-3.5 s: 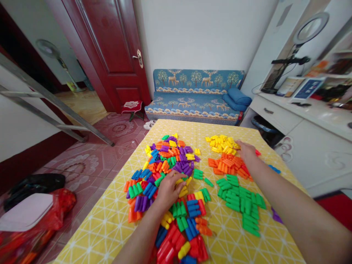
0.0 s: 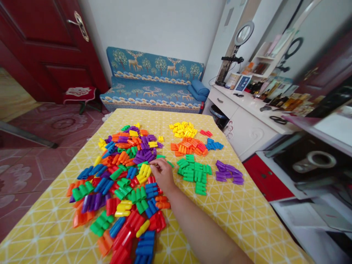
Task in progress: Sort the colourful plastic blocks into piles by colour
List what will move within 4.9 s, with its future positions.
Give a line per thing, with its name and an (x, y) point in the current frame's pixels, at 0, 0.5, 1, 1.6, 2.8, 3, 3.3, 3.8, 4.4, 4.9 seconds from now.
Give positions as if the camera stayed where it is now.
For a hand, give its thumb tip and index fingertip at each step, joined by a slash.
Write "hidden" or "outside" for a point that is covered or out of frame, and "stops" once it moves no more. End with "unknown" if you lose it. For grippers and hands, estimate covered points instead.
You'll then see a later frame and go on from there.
blue plastic block: (132, 173) (130, 172) (141, 170) (150, 165) (210, 146) (211, 146) (216, 148) hidden hidden hidden
red plastic block: (201, 147) (201, 147) (201, 147) (201, 147) (201, 147) (201, 147) (201, 147) (200, 147) (207, 140) (203, 135)
right hand: (152, 166)/(149, 165) (150, 167)/(147, 168) (143, 174)/(144, 161) (150, 167)/(152, 159) (208, 149)/(205, 143) (209, 149)/(206, 143) (214, 151)/(212, 145) (199, 150)/(198, 145) (209, 137)/(210, 137) (205, 136)/(208, 133)

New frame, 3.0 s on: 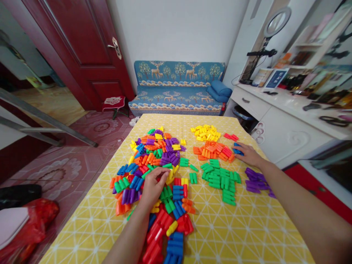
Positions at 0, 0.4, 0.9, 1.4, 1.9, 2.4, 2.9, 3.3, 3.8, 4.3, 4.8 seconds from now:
heap of mixed-colour blocks: (156, 183) (156, 183) (156, 183) (156, 183) (156, 183) (156, 183) (152, 193) (152, 180) (154, 167) (155, 167) (155, 163)
small pile of blue blocks: (239, 149) (245, 151) (249, 156) stops
red plastic block: (227, 152) (227, 152) (226, 152) (233, 145) (228, 140) stops
left hand: (169, 173)/(171, 172) (169, 173)/(171, 172) (169, 173)/(171, 173) (168, 173)/(171, 173) (168, 173)/(171, 173) (150, 167)/(160, 169) (147, 250)/(153, 211) (156, 242)/(166, 213) (161, 165)/(166, 150) (133, 198)/(122, 178) (170, 170)/(168, 154)
right hand: (235, 154)/(232, 148) (241, 156)/(239, 151) (224, 155)/(223, 149) (235, 141)/(236, 142) (230, 140)/(234, 137) (181, 209)/(178, 191) outside/(171, 222) (171, 235)/(166, 201) (167, 165)/(166, 147) (179, 196)/(185, 173) (164, 179)/(170, 160)

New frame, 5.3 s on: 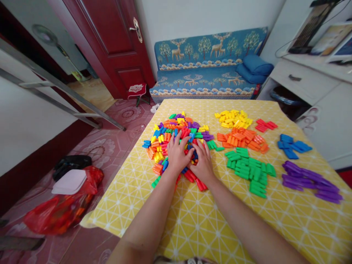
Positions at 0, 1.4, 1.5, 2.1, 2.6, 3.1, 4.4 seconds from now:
blue plastic block: hidden hidden hidden hidden hidden (195, 145) (279, 138)
yellow plastic block: hidden hidden hidden hidden (199, 146) hidden (218, 156)
red plastic block: hidden hidden hidden hidden (200, 152) hidden (223, 163)
right hand: (188, 160)/(192, 144) (187, 160)/(192, 145) (187, 160)/(192, 145) (187, 159)/(191, 145) (199, 151)/(200, 139) (198, 144)/(194, 142) (278, 139)/(278, 134)

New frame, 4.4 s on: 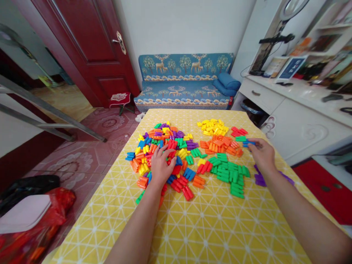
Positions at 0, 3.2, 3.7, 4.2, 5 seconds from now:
blue plastic block: (189, 175) (207, 161) (240, 154) (266, 148) (267, 150)
right hand: (248, 144)/(247, 140) (211, 162)/(207, 155) unknown

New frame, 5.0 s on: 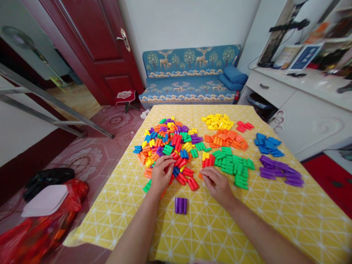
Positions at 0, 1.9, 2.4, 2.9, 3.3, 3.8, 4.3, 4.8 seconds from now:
red plastic block: (193, 184) (214, 177) (250, 131) (245, 128) (239, 125) stops
yellow plastic block: (206, 156) (206, 156) (206, 156) (206, 156) (205, 157) (197, 158) (195, 160) (188, 164)
red plastic block: (208, 162) (208, 162) (208, 162) (208, 162) (209, 163) (189, 162) (183, 163) hidden
right hand: (205, 177)/(199, 175) (215, 179)/(213, 173) (247, 131)/(253, 132) unknown

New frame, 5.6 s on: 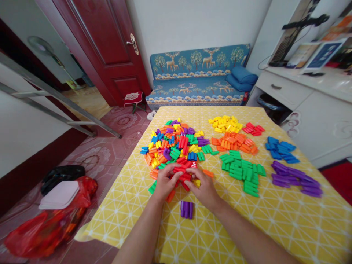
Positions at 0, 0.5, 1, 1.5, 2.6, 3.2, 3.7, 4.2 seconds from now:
red plastic block: (179, 170) (178, 159) (190, 166) stops
red plastic block: (188, 176) (195, 169) (204, 172) (228, 143) (253, 125) stops
bunch of green blocks: (210, 150) (210, 150) (210, 150) (210, 150) (210, 150) (210, 150) (206, 150) (216, 164)
left hand: (182, 172)/(180, 167) (178, 163)/(177, 154) (198, 165)/(200, 159) (191, 166)/(194, 161) (191, 166)/(195, 164) stops
right hand: (188, 180)/(186, 172) (197, 170)/(195, 167) (199, 170)/(197, 160) (225, 146)/(230, 140) (247, 129)/(246, 127) (214, 150)/(209, 145) (207, 154)/(202, 147) (215, 167)/(213, 159)

